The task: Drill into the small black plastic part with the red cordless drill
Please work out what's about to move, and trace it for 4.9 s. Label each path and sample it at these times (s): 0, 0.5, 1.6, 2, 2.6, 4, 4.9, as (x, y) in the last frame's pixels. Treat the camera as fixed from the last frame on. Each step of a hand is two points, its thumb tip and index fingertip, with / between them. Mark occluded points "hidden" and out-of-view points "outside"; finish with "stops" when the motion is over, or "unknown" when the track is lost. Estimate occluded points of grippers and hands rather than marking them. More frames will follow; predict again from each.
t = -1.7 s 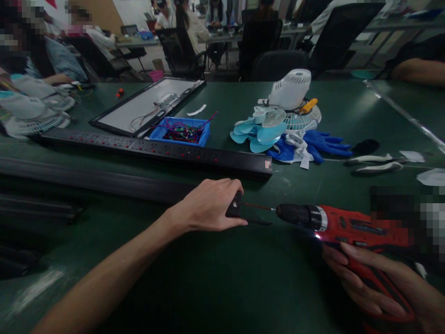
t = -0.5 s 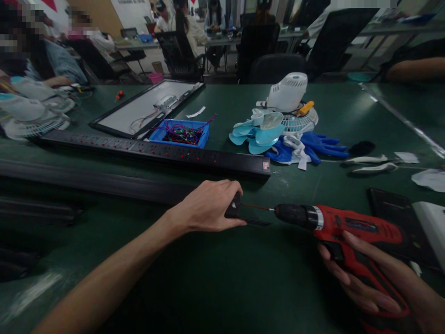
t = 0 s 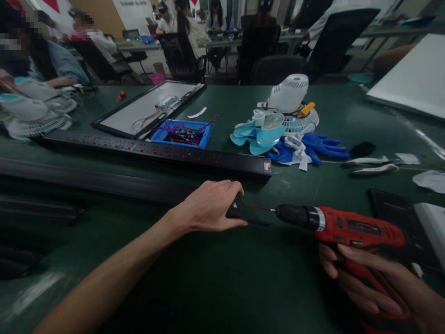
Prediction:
right hand: (334, 245)/(327, 260) (333, 243)/(342, 271) (338, 246)/(345, 269) (340, 246)/(343, 267) (344, 240)/(322, 245) (339, 240)/(310, 236) (336, 241)/(325, 254)

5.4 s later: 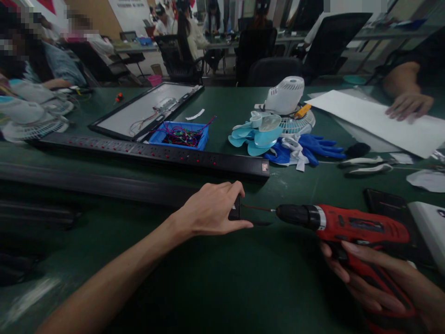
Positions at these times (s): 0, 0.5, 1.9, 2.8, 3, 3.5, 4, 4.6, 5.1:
right hand: (337, 240)/(324, 253) (334, 242)/(333, 261) unknown

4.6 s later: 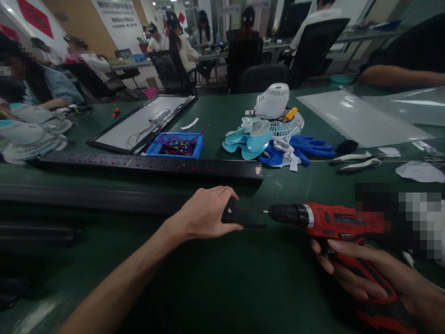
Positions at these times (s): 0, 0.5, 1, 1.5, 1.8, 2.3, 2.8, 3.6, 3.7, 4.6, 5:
right hand: (323, 241)/(313, 251) (319, 235)/(328, 258) (325, 237)/(320, 253) (323, 236)/(316, 252) (323, 235)/(323, 256) (324, 243)/(311, 249) (322, 235)/(326, 259) (323, 234)/(331, 257) (324, 236)/(332, 259) (325, 236)/(335, 261) (326, 235)/(325, 253)

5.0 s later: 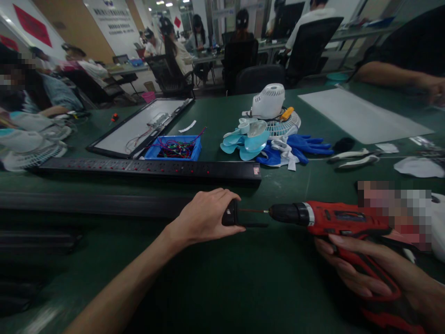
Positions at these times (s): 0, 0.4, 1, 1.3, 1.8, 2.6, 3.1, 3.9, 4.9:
right hand: (326, 235)/(325, 253) (325, 234)/(326, 253) (325, 235)/(336, 258) (326, 236)/(337, 259) (330, 235)/(333, 255) (334, 230)/(313, 231) (335, 234)/(312, 237) (331, 235)/(307, 235) (326, 233)/(336, 261)

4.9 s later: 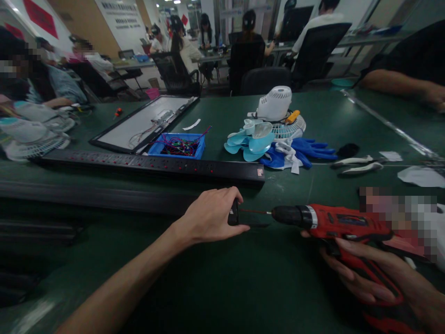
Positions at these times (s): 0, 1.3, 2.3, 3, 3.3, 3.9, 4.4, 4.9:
right hand: (330, 236)/(339, 265) (330, 240)/(314, 248) (329, 237)/(336, 262) (328, 238)/(332, 260) (326, 237)/(331, 258) (327, 235)/(330, 256) (331, 232)/(310, 245) (327, 225)/(309, 242)

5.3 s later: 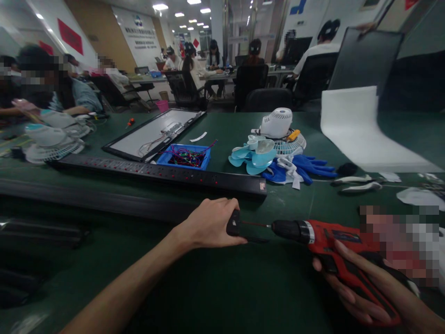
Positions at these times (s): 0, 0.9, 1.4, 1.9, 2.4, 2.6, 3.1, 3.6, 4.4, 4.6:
right hand: (325, 242)/(311, 265) (324, 254)/(329, 276) (324, 254)/(331, 278) (324, 254)/(332, 278) (325, 256)/(333, 277) (326, 256)/(336, 280) (327, 255)/(339, 280) (331, 257)/(334, 275) (333, 254)/(323, 268) (334, 256)/(323, 268)

